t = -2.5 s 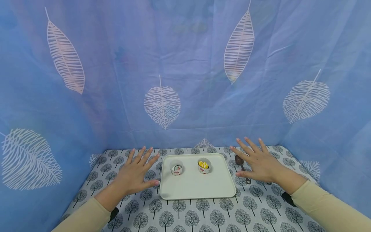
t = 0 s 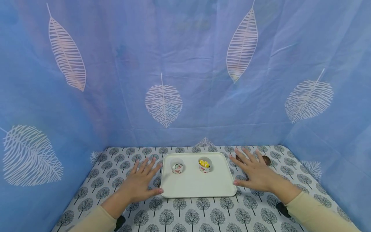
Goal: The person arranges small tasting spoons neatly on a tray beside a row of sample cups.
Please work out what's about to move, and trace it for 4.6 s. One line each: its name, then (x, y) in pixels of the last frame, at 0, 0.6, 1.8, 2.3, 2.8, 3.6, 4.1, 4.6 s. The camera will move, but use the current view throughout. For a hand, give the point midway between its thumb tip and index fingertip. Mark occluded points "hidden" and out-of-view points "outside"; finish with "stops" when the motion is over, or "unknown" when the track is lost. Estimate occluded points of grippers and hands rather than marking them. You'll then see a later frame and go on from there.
right hand: (236, 169) (233, 173) (231, 181) (231, 183) stops

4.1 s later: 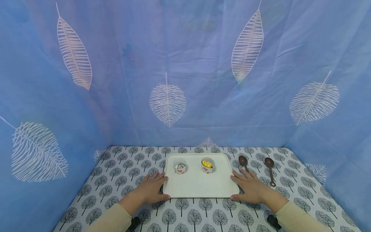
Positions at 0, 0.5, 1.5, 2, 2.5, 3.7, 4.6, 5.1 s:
right hand: (235, 186) (235, 186) (238, 179) (244, 174) (248, 169) (251, 169) stops

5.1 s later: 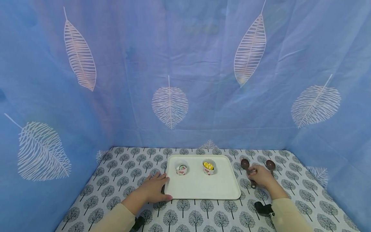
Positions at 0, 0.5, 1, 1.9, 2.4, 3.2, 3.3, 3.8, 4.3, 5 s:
dark brown tasting spoon: (248, 171) (249, 172) (250, 170) (251, 165) (250, 164) (245, 162) (244, 162) (238, 162) (232, 163) (222, 163)
right hand: (253, 173) (254, 174) (256, 172) (256, 167) (254, 165) (250, 164) (249, 164) (243, 163) (237, 164) (227, 165)

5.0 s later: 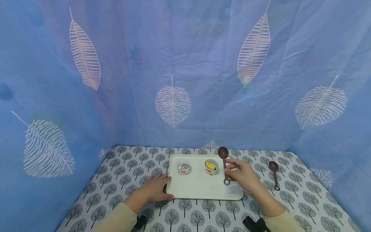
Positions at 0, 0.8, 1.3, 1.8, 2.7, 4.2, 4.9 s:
dark brown tasting spoon: (224, 164) (214, 166) (208, 166) (202, 168) (198, 175) stops
right hand: (229, 165) (218, 167) (212, 167) (206, 170) (202, 177) stops

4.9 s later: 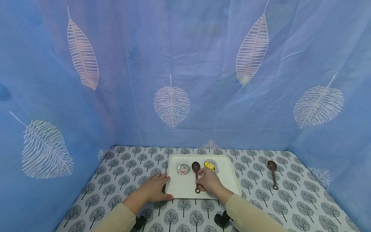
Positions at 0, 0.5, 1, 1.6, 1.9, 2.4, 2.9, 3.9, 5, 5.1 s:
right hand: (200, 178) (201, 178) (202, 178) (206, 174) (209, 174) (215, 172) (221, 171) (242, 165) (266, 161) (267, 161)

